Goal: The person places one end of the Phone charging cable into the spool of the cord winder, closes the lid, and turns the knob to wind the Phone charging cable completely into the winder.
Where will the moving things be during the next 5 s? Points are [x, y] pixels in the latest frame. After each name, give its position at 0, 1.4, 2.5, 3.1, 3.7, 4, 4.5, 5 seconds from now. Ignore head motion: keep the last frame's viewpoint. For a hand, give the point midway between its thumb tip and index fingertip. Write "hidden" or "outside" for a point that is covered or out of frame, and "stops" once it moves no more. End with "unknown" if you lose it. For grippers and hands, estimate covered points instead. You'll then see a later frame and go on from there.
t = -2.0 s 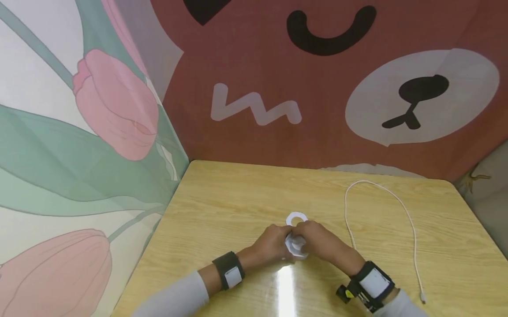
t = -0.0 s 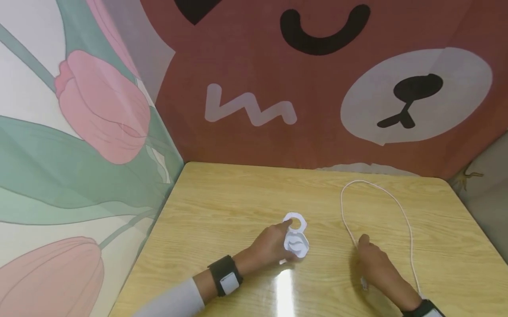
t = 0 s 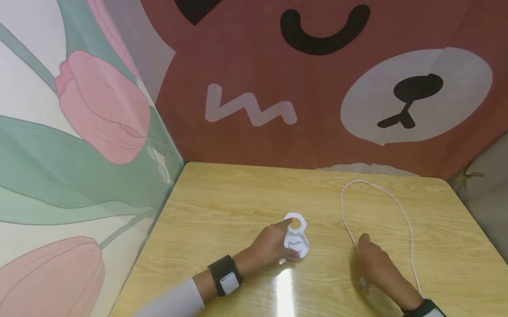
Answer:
white phone charging cable: [379, 188] [384, 198] [401, 218] [330, 217] [314, 209] [310, 207] stops
left hand: [298, 237] [323, 228] [275, 211] [255, 201] [278, 201] [292, 199] [302, 208] [286, 210]
right hand: [364, 253] [328, 230] [339, 224] [348, 221] [330, 214] [321, 211] [311, 209] [323, 213]

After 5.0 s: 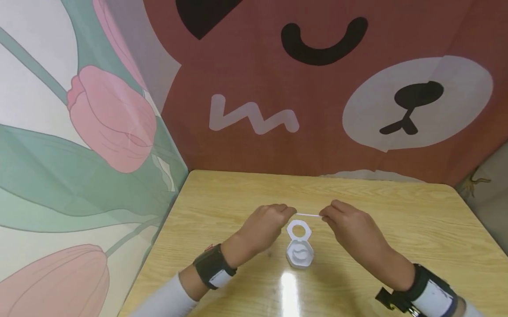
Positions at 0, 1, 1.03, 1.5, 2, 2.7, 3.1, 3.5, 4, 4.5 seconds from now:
white phone charging cable: [312, 215] [327, 212] [327, 212] [330, 212] [321, 203] [304, 207] [305, 206] [303, 203] [296, 202] [288, 200]
left hand: [289, 216] [251, 206] [250, 206] [250, 199] [255, 196] [302, 210] [286, 206] [265, 201] [236, 198] [227, 192]
right hand: [326, 219] [363, 220] [364, 220] [366, 221] [345, 208] [312, 210] [319, 209] [338, 211] [355, 214] [351, 214]

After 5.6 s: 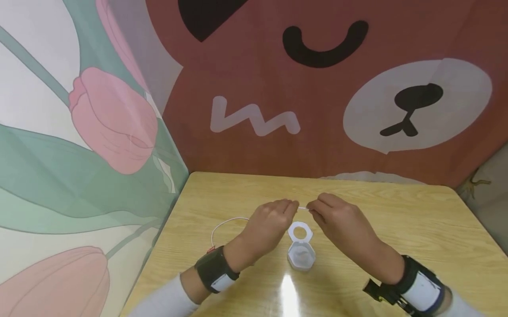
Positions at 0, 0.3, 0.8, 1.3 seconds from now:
left hand: [295, 207] [294, 210] [276, 214] [254, 210]
right hand: [314, 213] [313, 215] [325, 222] [348, 220]

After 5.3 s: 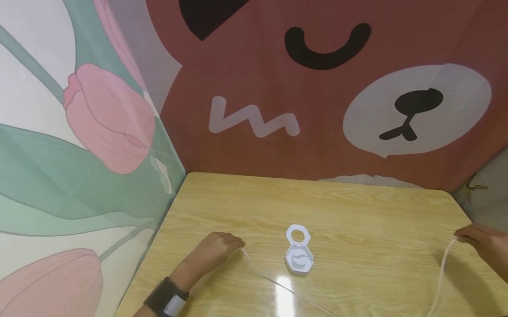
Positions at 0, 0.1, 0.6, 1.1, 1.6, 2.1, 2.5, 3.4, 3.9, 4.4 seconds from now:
white phone charging cable: [298, 297] [297, 299] [281, 294] [289, 296] [304, 292] [324, 286] [336, 290] [300, 253] [332, 299] [334, 300]
left hand: [239, 246] [242, 245] [256, 251] [264, 247] [283, 241] [281, 244] [283, 248] [288, 252] [291, 253] [292, 258]
right hand: [458, 237] [435, 225] [387, 207] [366, 202] [292, 254] [305, 250] [315, 250] [307, 256] [303, 258] [304, 259]

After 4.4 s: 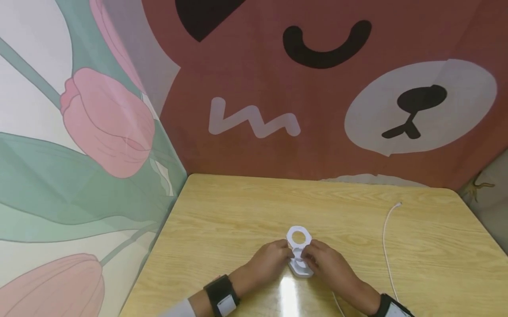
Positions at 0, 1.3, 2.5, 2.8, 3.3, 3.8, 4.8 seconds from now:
white hexagonal cord winder: [299, 262] [308, 262] [311, 260] [311, 259] [308, 258] stops
white phone charging cable: [337, 302] [338, 302] [342, 299] [344, 296] [339, 287] [333, 275] [333, 275]
left hand: [294, 260] [308, 275] [310, 274] [310, 273] [307, 259] [308, 264] [307, 266]
right hand: [306, 261] [311, 264] [321, 265] [321, 264] [320, 253] [301, 228] [304, 231]

